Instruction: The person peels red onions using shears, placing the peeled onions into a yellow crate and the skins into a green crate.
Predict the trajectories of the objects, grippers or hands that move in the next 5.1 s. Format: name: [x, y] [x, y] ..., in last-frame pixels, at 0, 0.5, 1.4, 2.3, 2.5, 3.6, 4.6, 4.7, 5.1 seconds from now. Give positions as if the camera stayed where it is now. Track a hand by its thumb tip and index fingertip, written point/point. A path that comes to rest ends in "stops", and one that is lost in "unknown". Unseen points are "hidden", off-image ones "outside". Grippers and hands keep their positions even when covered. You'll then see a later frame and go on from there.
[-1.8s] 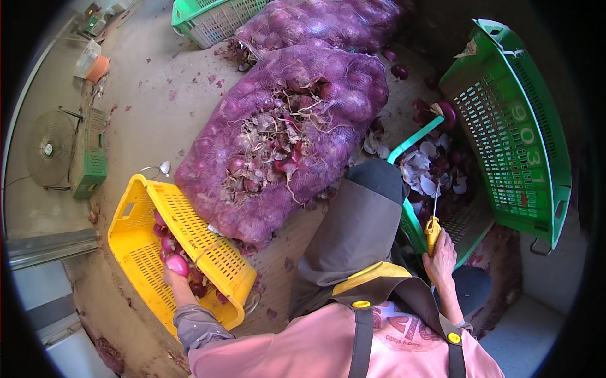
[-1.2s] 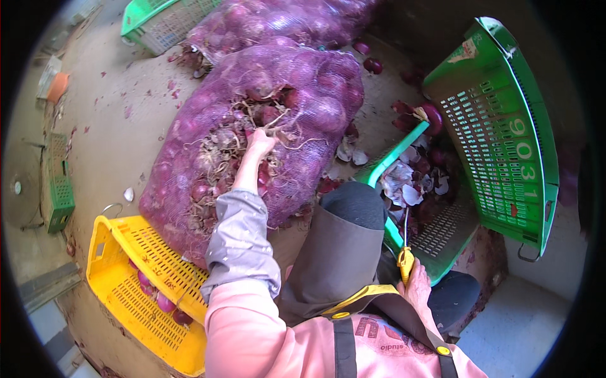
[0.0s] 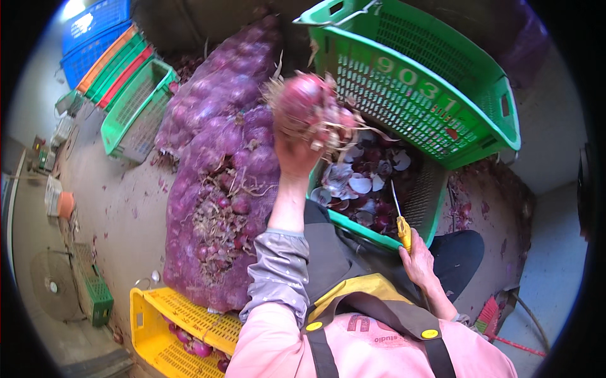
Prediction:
yellow air blow gun: [403, 230] [422, 224] [378, 213] [394, 213] [396, 219] [390, 214] [419, 210] [415, 227] [407, 238]
large red onion: [305, 106] [346, 142] [345, 150] [349, 153] [344, 152] [343, 146] [355, 155] [348, 151] [350, 155]
left hand: [277, 121]/[301, 105] [324, 132]/[355, 125] [318, 148]/[339, 140] [324, 143]/[340, 141] [319, 140]/[337, 140] [320, 147]/[331, 138] [330, 141]/[353, 142] [322, 142]/[348, 141] [327, 144]/[341, 136]
right hand: [402, 250]/[414, 228] [415, 246]/[429, 226] [375, 231]/[385, 216] [393, 231]/[398, 217] [397, 234]/[401, 221] [389, 234]/[400, 220] [414, 229]/[414, 220] [411, 245]/[410, 235] [404, 257]/[401, 244]

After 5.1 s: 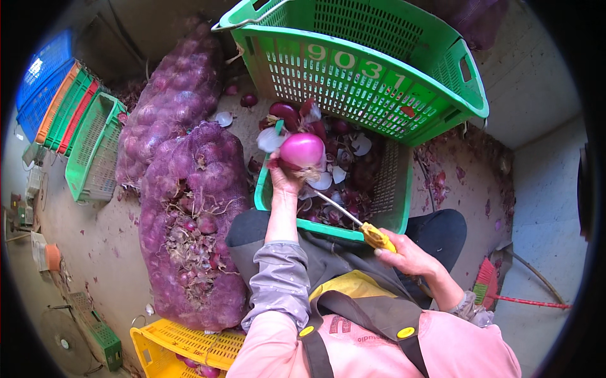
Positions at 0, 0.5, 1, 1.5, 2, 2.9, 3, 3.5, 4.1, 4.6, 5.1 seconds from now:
yellow air blow gun: [375, 236] [373, 224] [384, 207] [364, 224] [345, 242] [345, 242] [345, 242] [350, 231] [362, 233] [364, 227] [352, 233]
large red onion: [302, 154] [297, 150] [301, 162] [319, 167] [367, 158] [217, 231] [163, 293] outside outside stops
red onion: hidden hidden hidden hidden [217, 259] [217, 259] [217, 259] [217, 259] [226, 249] [201, 278] [245, 164]
left hand: [275, 148]/[289, 136] [268, 148]/[289, 133] [272, 150]/[288, 135] [293, 152]/[308, 144] [340, 148]/[350, 144] [195, 253]/[200, 228] [150, 292]/[154, 275] outside [235, 251]/[234, 234] [199, 282]/[204, 280] [216, 164]/[249, 148]
right hand: [376, 254]/[372, 240] [373, 248]/[370, 228] [380, 230]/[380, 219] [365, 235]/[373, 212] [374, 177]/[369, 168] [335, 207]/[332, 183] [350, 235]/[342, 202] [366, 242]/[358, 209] [376, 249]/[375, 218] [375, 243]/[376, 216] [356, 253]/[355, 224]

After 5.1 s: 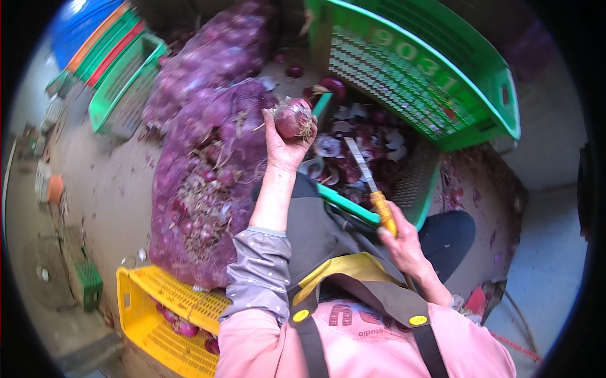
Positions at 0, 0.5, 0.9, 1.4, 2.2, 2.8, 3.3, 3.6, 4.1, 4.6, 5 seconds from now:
yellow air blow gun: [382, 208] [376, 202] [389, 204] [394, 202] [394, 189] [401, 188] [400, 202] [370, 216] [366, 221] stops
red onion: [294, 118] [334, 141] [338, 142] [337, 136] [334, 126] [343, 127] [347, 133] [360, 143] [362, 184] [360, 179] [265, 226]
left hand: [263, 111]/[298, 107] [314, 123]/[333, 128] [326, 123]/[334, 125] [325, 125]/[334, 122] [322, 125]/[325, 119] [333, 128]/[338, 123] [334, 127]/[331, 117] [348, 138]/[345, 122] [320, 138]/[339, 137] [345, 158]/[363, 164] [239, 221]/[276, 205]
right hand: [379, 230]/[384, 202] [376, 219]/[380, 200] [387, 218]/[395, 199] [396, 215]/[394, 204] [392, 204]/[394, 190] [399, 203]/[401, 187] [396, 217]/[398, 202] [375, 211]/[390, 186] [348, 205]/[370, 160] [370, 180]/[374, 161] [370, 153]/[370, 142]

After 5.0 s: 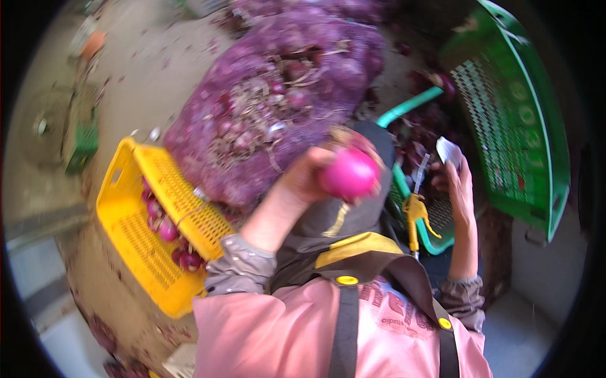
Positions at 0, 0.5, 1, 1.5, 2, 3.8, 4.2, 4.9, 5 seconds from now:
yellow air blow gun: [416, 210] [411, 208] [412, 213] [412, 211] [412, 212] [434, 205] [439, 203] stops
red onion: [349, 173] [172, 249] [165, 235] stops
red onion: hidden hidden hidden hidden [263, 152] [406, 124] [405, 118] stops
left hand: [331, 154]/[371, 158] [154, 233]/[149, 236] [294, 180]/[289, 178] [273, 172]/[260, 164] [278, 153]/[261, 139] [393, 99]/[406, 109] [391, 94]/[400, 103] [396, 98]/[409, 113] [393, 97]/[409, 111]
right hand: [448, 162]/[449, 151] [411, 232]/[432, 201] [413, 236]/[432, 209] [413, 237]/[431, 210] [410, 237]/[429, 210] [415, 221]/[428, 210] [425, 216]/[431, 208] [422, 214]/[434, 204] [425, 213]/[437, 204]

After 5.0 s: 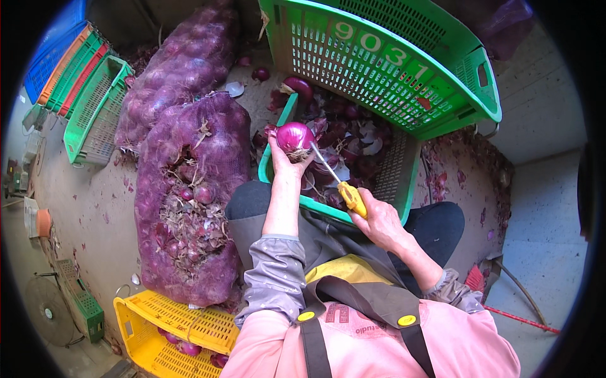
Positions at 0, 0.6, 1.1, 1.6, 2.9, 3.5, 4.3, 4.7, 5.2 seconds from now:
yellow air blow gun: [351, 198] [359, 198] [376, 195] [376, 223] [340, 225] [356, 207] [373, 225] [372, 219] [365, 207]
red onion: [294, 140] [297, 135] [303, 133] [304, 141] [370, 182] [160, 334] stops
red onion: [204, 194] [204, 194] [204, 194] [204, 194] [204, 194] [204, 194] [204, 194] [214, 216] [228, 150]
left hand: [268, 135]/[293, 132] [271, 130]/[278, 126] [278, 130]/[290, 122] [274, 130]/[296, 118] [322, 139]/[325, 136] [146, 337]/[152, 330] [209, 199]/[196, 193] [227, 215]/[206, 213] [199, 147]/[227, 132]
right hand: [352, 215]/[360, 197] [360, 217]/[362, 202] [374, 214]/[376, 202] [377, 244]/[371, 230] [366, 197]/[383, 153] [361, 229]/[358, 192] [378, 246]/[378, 207] [375, 238]/[378, 205] [365, 227]/[370, 203]

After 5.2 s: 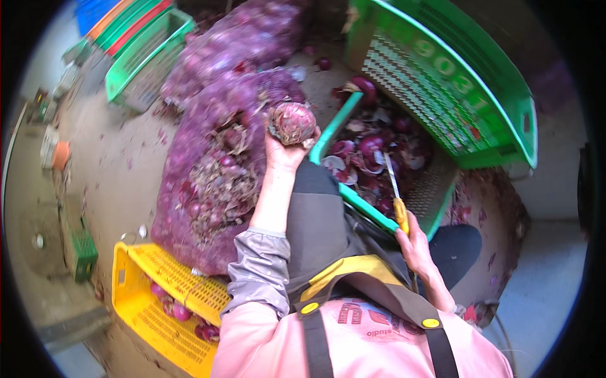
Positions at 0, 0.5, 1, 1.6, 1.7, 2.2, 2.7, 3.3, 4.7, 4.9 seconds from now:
yellow air blow gun: [401, 214] [379, 207] [393, 207] [383, 201] [389, 201] [406, 198] [410, 217] [413, 216] [374, 228] [381, 222]
red onion: [292, 124] [351, 136] [351, 135] [352, 132] [354, 131] [360, 137] [360, 134] [365, 135] [299, 185] [157, 231]
left hand: [260, 114]/[291, 107] [325, 123]/[344, 126] [328, 122]/[342, 128] [328, 121]/[344, 124] [330, 121]/[343, 123] [331, 119]/[354, 124] [342, 121]/[355, 119] [344, 120]/[360, 119] [284, 162]/[303, 153] [142, 232]/[154, 222]
right hand: [398, 231]/[406, 211] [377, 223]/[385, 205] [391, 224]/[398, 206] [380, 218]/[387, 200] [387, 217]/[394, 202] [403, 212]/[404, 199] [408, 230]/[406, 220] [409, 232]/[405, 224] [388, 208]/[397, 181] [386, 240]/[398, 203]

